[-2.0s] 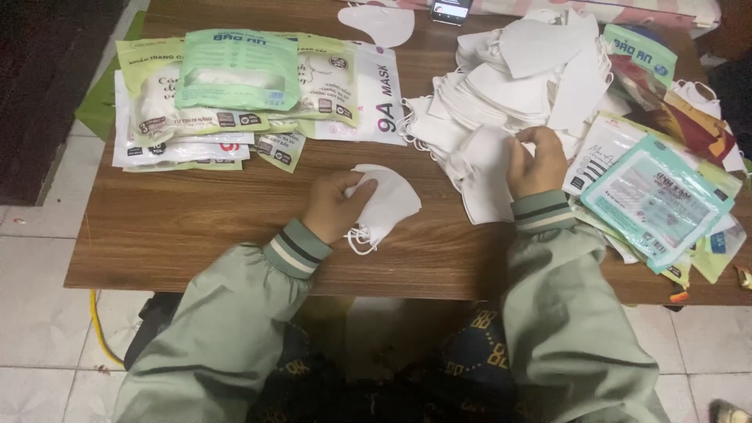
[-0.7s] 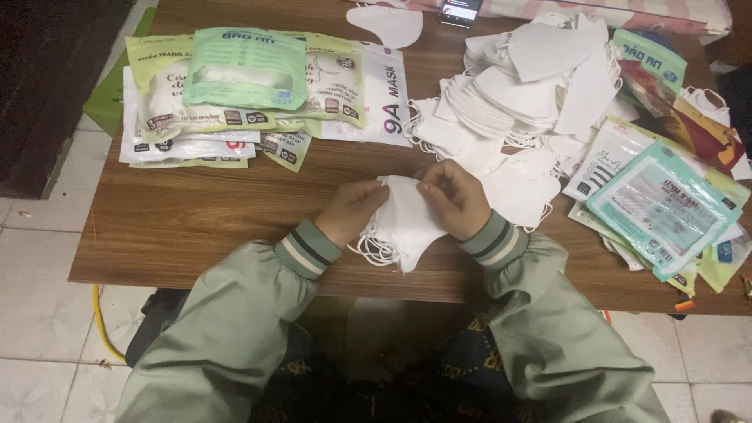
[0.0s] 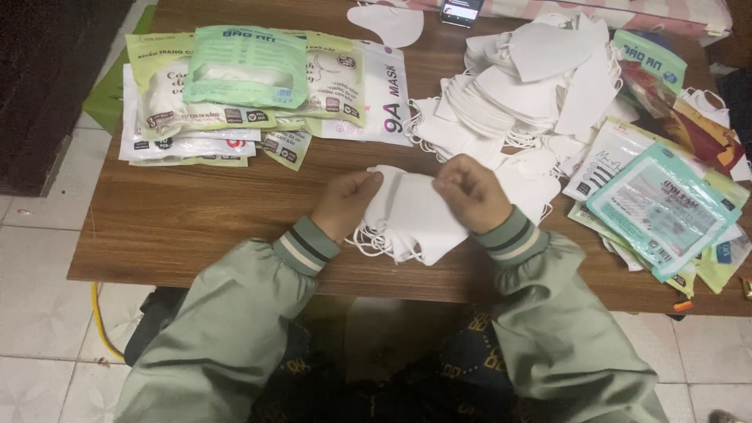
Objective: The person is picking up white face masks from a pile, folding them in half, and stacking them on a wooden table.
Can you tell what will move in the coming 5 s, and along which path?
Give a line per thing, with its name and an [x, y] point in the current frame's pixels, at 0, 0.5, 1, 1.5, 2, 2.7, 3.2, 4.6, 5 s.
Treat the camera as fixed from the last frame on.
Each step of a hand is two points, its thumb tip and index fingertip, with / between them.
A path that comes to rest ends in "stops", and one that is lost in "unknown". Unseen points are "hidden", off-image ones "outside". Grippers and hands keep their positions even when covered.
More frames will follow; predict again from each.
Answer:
stack of folded white masks: [382, 206] [398, 217] [402, 219] [393, 197] [392, 196] [389, 191] [404, 222] [404, 214] [404, 213]
white face mask: [428, 219] [407, 217] [410, 218] [398, 197] [396, 197] [392, 192] hidden hidden hidden
white face mask: [524, 188] [524, 188] [524, 188] [500, 197] [496, 194] [492, 204] [439, 243] [415, 220] [415, 219]
white face mask: hidden hidden hidden hidden hidden hidden [521, 194] [491, 206] [487, 208]
left hand: [379, 178]/[387, 184] [396, 192]/[398, 187] [389, 207]/[404, 199] [375, 184]/[388, 174] [375, 185]/[389, 175] [378, 183]/[384, 174] [419, 220]/[408, 207] [386, 194]/[391, 198] [387, 194]/[392, 197]
right hand: [435, 179]/[434, 176] [411, 192]/[425, 157] [424, 194]/[421, 181] [503, 215]/[505, 185] [518, 215]/[515, 179] [501, 178]/[502, 175] [431, 206]/[425, 198] [501, 199]/[507, 180] [493, 215]/[502, 184]

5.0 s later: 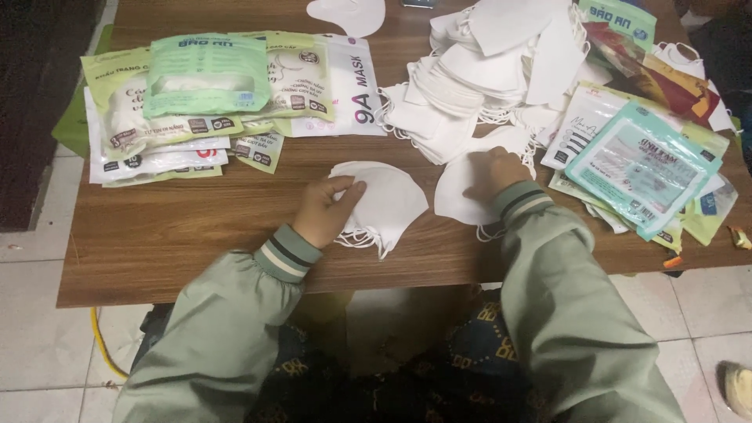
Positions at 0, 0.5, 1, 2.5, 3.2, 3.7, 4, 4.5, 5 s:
stack of folded white masks: [383, 203] [376, 197] [365, 202] [379, 198] [375, 199] stops
white face mask: [470, 188] [473, 170] [402, 197] [609, 77] [609, 77] [609, 77] [609, 77] [609, 77] hidden
white face mask: hidden hidden [499, 164] [475, 182] [473, 185] [475, 184] [484, 178] [481, 187] [621, 43]
left hand: [363, 186]/[370, 188] [357, 179]/[362, 181] [359, 177]/[367, 180] [356, 177]/[358, 179] [353, 180]/[353, 181] stops
right hand: [476, 194]/[482, 162] [492, 146]/[501, 140] [423, 169]/[425, 167] [479, 178]/[492, 147] [462, 184]/[466, 135] [479, 189]/[490, 164] [487, 191]/[503, 152] [480, 196]/[486, 169] [613, 53]/[651, 46]

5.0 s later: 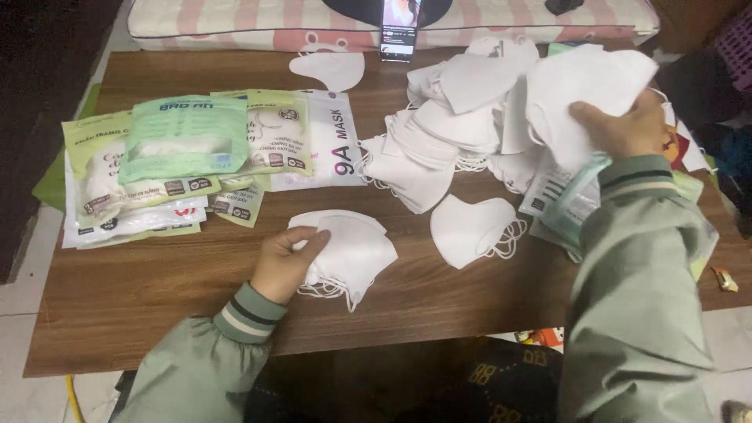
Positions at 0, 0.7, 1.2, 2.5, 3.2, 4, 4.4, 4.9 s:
stack of folded white masks: [348, 251] [350, 253] [350, 257] [333, 239] [344, 242] [379, 231] [374, 226] [349, 225]
white face mask: [584, 96] [567, 125] hidden hidden hidden hidden hidden hidden
white face mask: [470, 229] [463, 237] [557, 127] stops
small bunch of white masks: hidden hidden [416, 175] [425, 208] [466, 211] [464, 209] [468, 212] [426, 206]
left hand: [326, 235]/[328, 234] [325, 236]/[326, 236] [323, 239]/[324, 240] [310, 221]/[309, 222] [313, 229]/[310, 228] [351, 211]/[352, 211] [346, 211]/[345, 211] [324, 210]/[325, 212]
right hand: [577, 106]/[614, 98] [453, 234]/[461, 198] [444, 188]/[457, 181] [429, 215]/[459, 187] [481, 201]/[500, 180] [483, 214]/[498, 189] [490, 212]/[499, 198] [450, 201]/[470, 169]

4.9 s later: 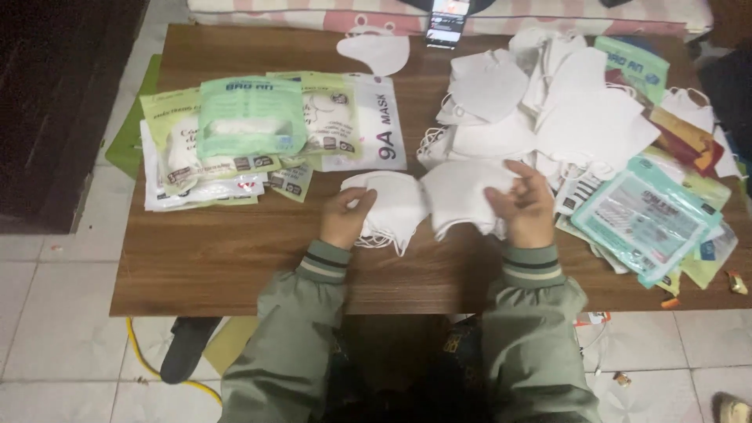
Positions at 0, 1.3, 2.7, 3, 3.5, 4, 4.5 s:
stack of folded white masks: [390, 206] [391, 212] [392, 211] [392, 212] [389, 223] [389, 221] [400, 234]
small bunch of white masks: [465, 195] [401, 215] [402, 213] [406, 213] [421, 217] [420, 249] [411, 238]
left hand: [369, 191]/[368, 193] [361, 181]/[371, 188] [371, 198]/[365, 196] [376, 200]/[366, 198] [375, 205]/[375, 202] [390, 215]/[389, 209] [399, 221]/[399, 218]
right hand: [487, 192]/[510, 164] [419, 216]/[421, 199] [427, 211]/[428, 196] [437, 210]/[432, 183] [461, 198]/[463, 187] [416, 222]/[419, 215] [416, 212]/[418, 209]

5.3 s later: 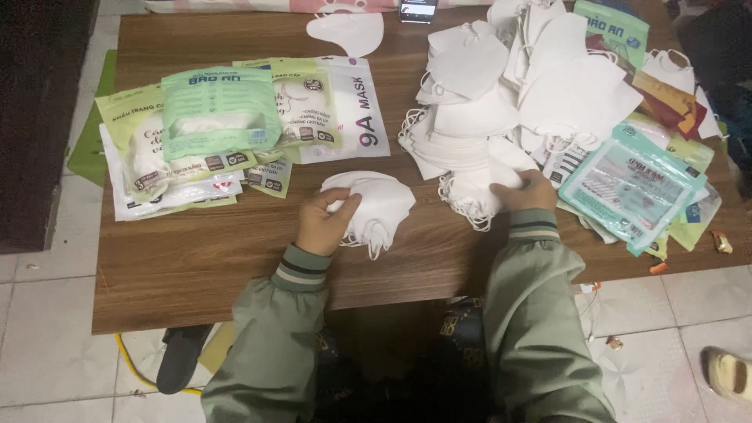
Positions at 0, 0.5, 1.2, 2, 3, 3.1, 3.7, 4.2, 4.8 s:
white face mask: [499, 170] [511, 161] [458, 197] [458, 197] [391, 213] [384, 211] [376, 207] [374, 206] hidden
white face mask: hidden hidden hidden hidden [458, 169] [458, 169] [449, 180] [452, 180] [390, 218]
right hand: [497, 184]/[518, 175] [521, 160]/[535, 151] [464, 198]/[461, 171] [469, 189]/[474, 175] [399, 200]/[404, 194] [413, 190]/[418, 177] [465, 187]/[468, 154] [477, 167]/[478, 160] [401, 194]/[405, 188]

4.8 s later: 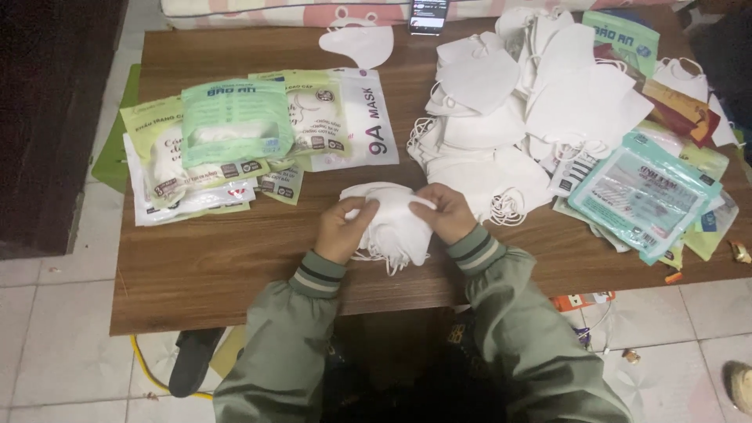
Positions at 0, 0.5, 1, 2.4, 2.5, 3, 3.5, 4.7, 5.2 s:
left hand: [377, 201]/[373, 202] [359, 203]/[355, 201] [358, 190]/[354, 191] [361, 191]/[366, 183] [368, 190]/[365, 186] [377, 194]/[371, 187] [388, 224]/[369, 181] [364, 184]/[384, 192] [360, 192]/[376, 199]
right hand: [411, 202]/[415, 195] [393, 224]/[397, 179] [383, 240]/[391, 193] [393, 222]/[405, 223] [387, 225]/[400, 224] [387, 224]/[398, 197] [392, 238]/[395, 212] [410, 209]/[415, 176] [411, 212]/[409, 201]

